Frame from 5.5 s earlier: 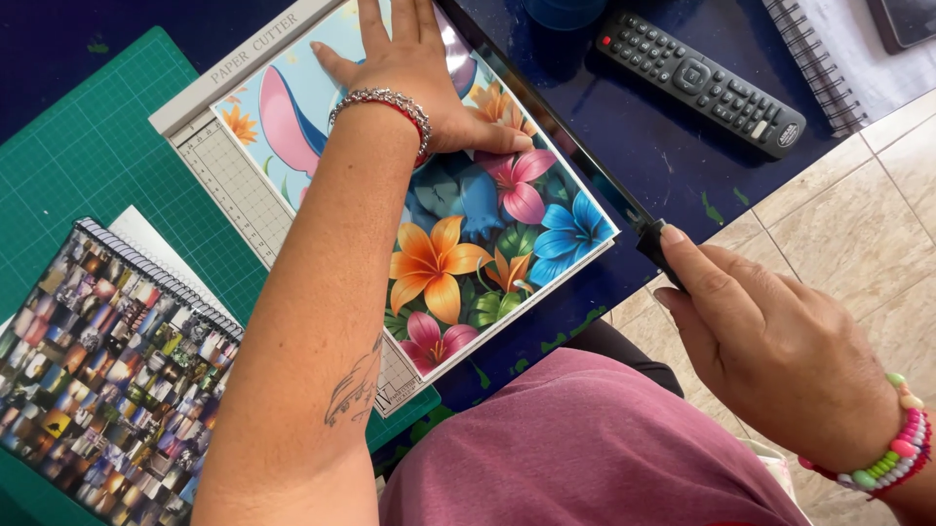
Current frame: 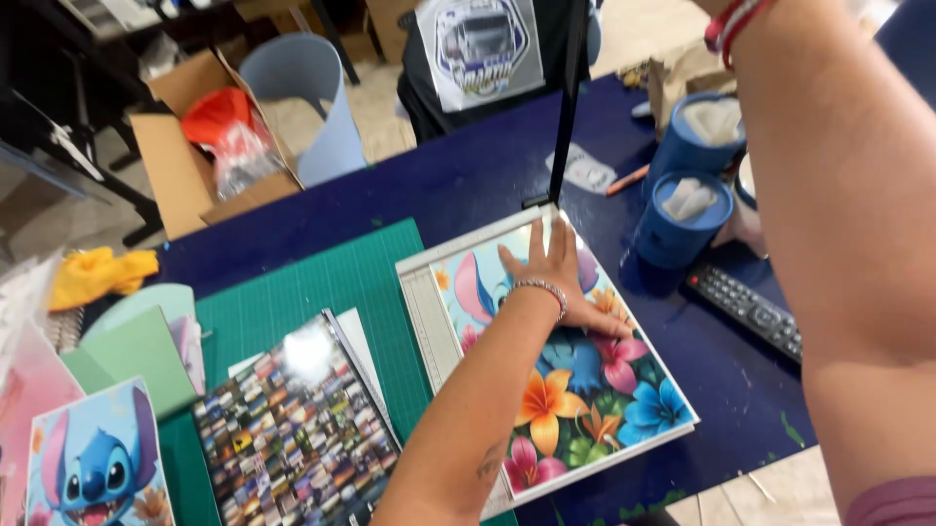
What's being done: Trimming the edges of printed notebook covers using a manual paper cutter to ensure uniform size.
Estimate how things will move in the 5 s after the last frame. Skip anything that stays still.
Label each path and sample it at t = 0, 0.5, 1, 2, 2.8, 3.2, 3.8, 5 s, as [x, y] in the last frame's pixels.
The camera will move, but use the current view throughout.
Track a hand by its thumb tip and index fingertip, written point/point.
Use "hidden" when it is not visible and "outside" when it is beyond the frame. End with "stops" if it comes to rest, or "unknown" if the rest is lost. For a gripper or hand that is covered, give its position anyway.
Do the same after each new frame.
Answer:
black paper cutter blade arm with handle: hidden hidden hidden [713, 413] [704, 419] [701, 422] [696, 425] [744, 388]

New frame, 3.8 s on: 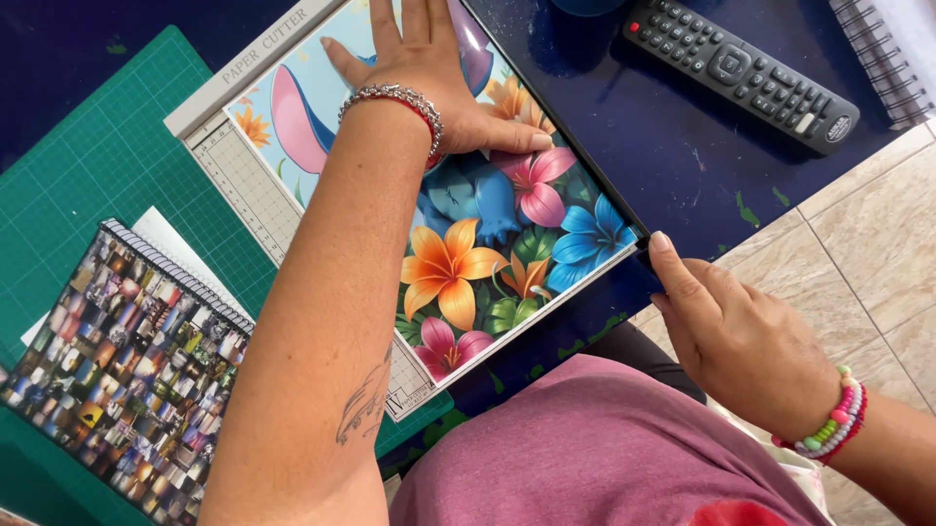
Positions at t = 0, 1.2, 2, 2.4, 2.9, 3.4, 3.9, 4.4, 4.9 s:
black paper cutter blade arm with handle: [635, 228] [719, 187] outside outside [737, 38] stops
right hand: [662, 306]/[659, 240] [787, 258]/[768, 183] [879, 51]/outside unknown

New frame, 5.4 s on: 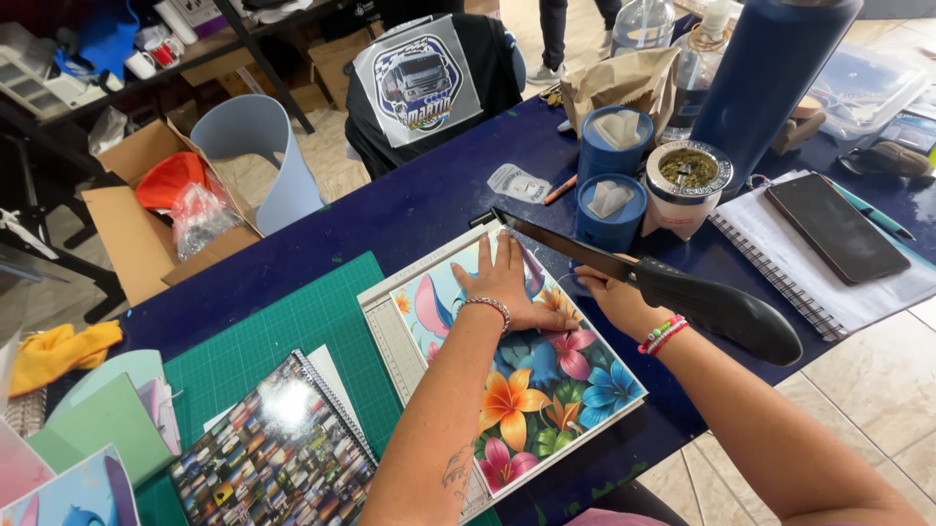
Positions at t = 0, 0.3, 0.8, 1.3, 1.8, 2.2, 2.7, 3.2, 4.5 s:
black paper cutter blade arm with handle: [636, 275] [636, 275] [636, 275] [636, 275] [636, 275] [636, 275] [636, 275] [636, 275] [638, 358]
thin white paper strip: [567, 276] [598, 311] [661, 383] [746, 480] [727, 475] [724, 481] [721, 481] [720, 482] hidden
right hand: [583, 269]/[578, 265] [602, 300]/[598, 292] [648, 331]/[647, 336] [707, 369]/[702, 359] [714, 373]/[707, 361] [701, 378]/[708, 374] [704, 367]/[705, 374] [708, 366]/[706, 381] [711, 422]/[704, 394]

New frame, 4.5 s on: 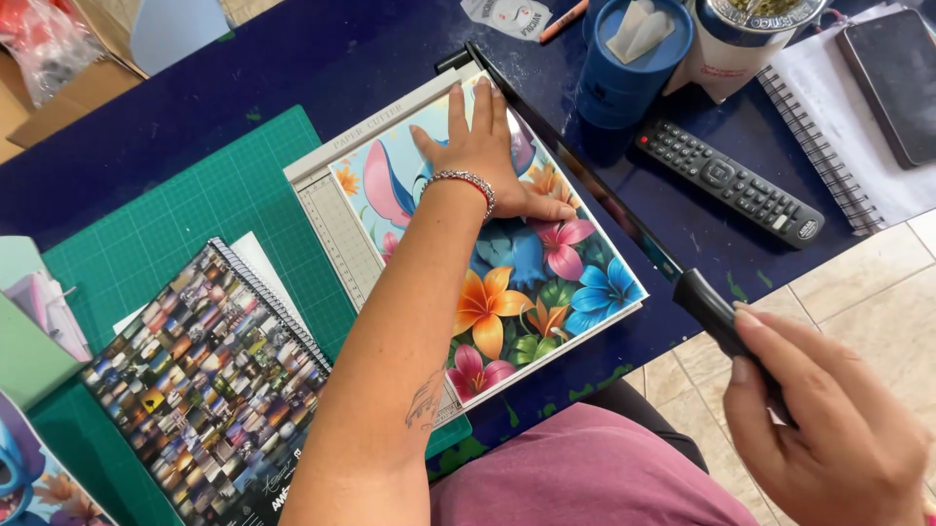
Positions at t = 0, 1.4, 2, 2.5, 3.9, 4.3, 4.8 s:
black paper cutter blade arm with handle: [668, 269] [655, 279] [648, 286] [646, 285] [679, 280] [682, 277] [694, 254]
right hand: [747, 350]/[747, 317] [687, 366]/[680, 284] [679, 363]/[674, 291] [670, 357]/[668, 294] [717, 362]/[708, 289] [723, 371]/[722, 300] [756, 338]/[760, 275]

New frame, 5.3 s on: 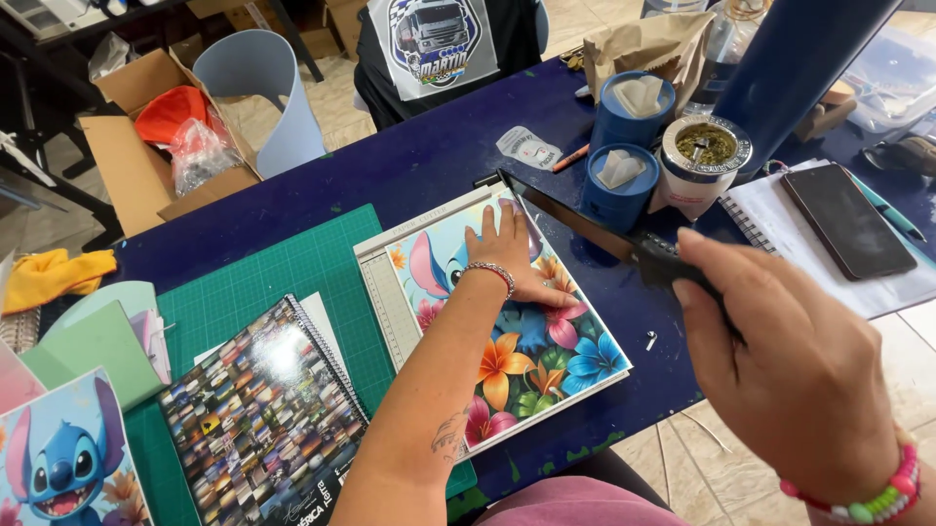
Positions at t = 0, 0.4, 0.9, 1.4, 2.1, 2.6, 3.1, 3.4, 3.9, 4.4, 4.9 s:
black paper cutter blade arm with handle: [638, 254] [640, 323] [639, 332] [637, 340] [633, 349] [630, 353] [631, 358] [631, 357] [637, 348] [624, 339] [622, 337]
right hand: [690, 286]/[687, 249] [688, 386]/[676, 343] [682, 393]/[670, 349] [663, 409]/[662, 353] [661, 418]/[654, 356] [660, 426]/[652, 366] [657, 429]/[650, 373] [656, 430]/[651, 371] [666, 420]/[655, 352] [651, 408]/[640, 344] [654, 406]/[637, 342]

